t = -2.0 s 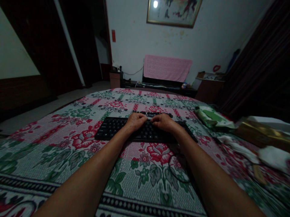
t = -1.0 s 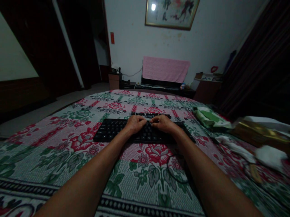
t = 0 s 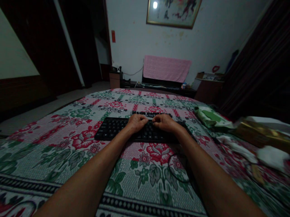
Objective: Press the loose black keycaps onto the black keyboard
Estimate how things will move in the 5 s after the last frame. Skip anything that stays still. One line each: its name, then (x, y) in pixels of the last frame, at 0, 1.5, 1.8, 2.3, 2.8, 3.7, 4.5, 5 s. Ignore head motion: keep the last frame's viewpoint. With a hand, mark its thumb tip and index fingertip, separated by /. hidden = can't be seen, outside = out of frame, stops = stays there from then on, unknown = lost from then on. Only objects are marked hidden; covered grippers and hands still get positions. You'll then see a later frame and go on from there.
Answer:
small black keycap: hidden hidden hidden hidden (152, 117) (152, 120) (154, 122) (151, 122)

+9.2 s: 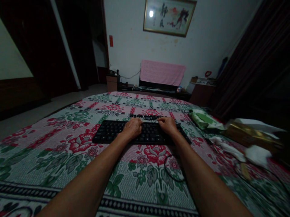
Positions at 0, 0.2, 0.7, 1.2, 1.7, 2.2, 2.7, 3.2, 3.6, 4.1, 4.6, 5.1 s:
small black keycap: hidden hidden (150, 118) (147, 118) (151, 118) (153, 123) (153, 124) hidden hidden hidden hidden hidden
right hand: (160, 121)/(157, 120) (159, 122)/(156, 122) (151, 120)/(149, 117) (149, 120)/(148, 118) (152, 118)/(152, 118) (155, 124)/(152, 125) (156, 127)/(152, 124) (158, 124)/(157, 120) (156, 127)/(154, 124) (158, 124)/(156, 122) (156, 126)/(153, 120) (156, 126)/(153, 120)

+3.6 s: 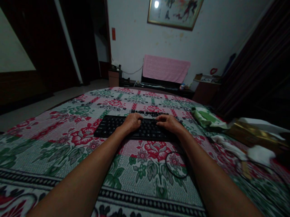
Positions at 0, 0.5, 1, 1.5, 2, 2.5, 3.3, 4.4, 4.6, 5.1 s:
left hand: (140, 120)/(144, 119) (139, 121)/(144, 119) (140, 120)/(144, 120) (140, 121)/(144, 120) (140, 121)/(144, 120) (140, 121)/(144, 119) (151, 126)/(154, 122) stops

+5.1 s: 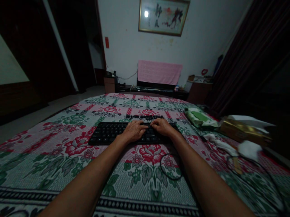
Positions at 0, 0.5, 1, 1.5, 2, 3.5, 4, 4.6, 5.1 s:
right hand: (153, 125)/(150, 126) (153, 129)/(149, 128) (154, 131)/(149, 128) (154, 129)/(149, 127) (153, 125)/(149, 124) (156, 123)/(155, 123) (154, 124)/(153, 125) (153, 123)/(154, 127) (154, 124)/(152, 124)

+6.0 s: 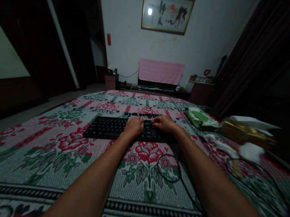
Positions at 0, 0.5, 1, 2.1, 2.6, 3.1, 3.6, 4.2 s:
left hand: (143, 123)/(145, 121) (143, 123)/(145, 121) (143, 123)/(144, 121) (143, 123)/(145, 121) (143, 123)/(146, 121) (147, 127)/(153, 124) (142, 122)/(146, 121) (141, 123)/(143, 123)
right hand: (154, 125)/(151, 124) (155, 125)/(151, 123) (155, 125)/(151, 124) (154, 124)/(151, 123) (153, 125)/(151, 124) (153, 125)/(152, 125) (154, 117)/(151, 117) (151, 117)/(147, 117)

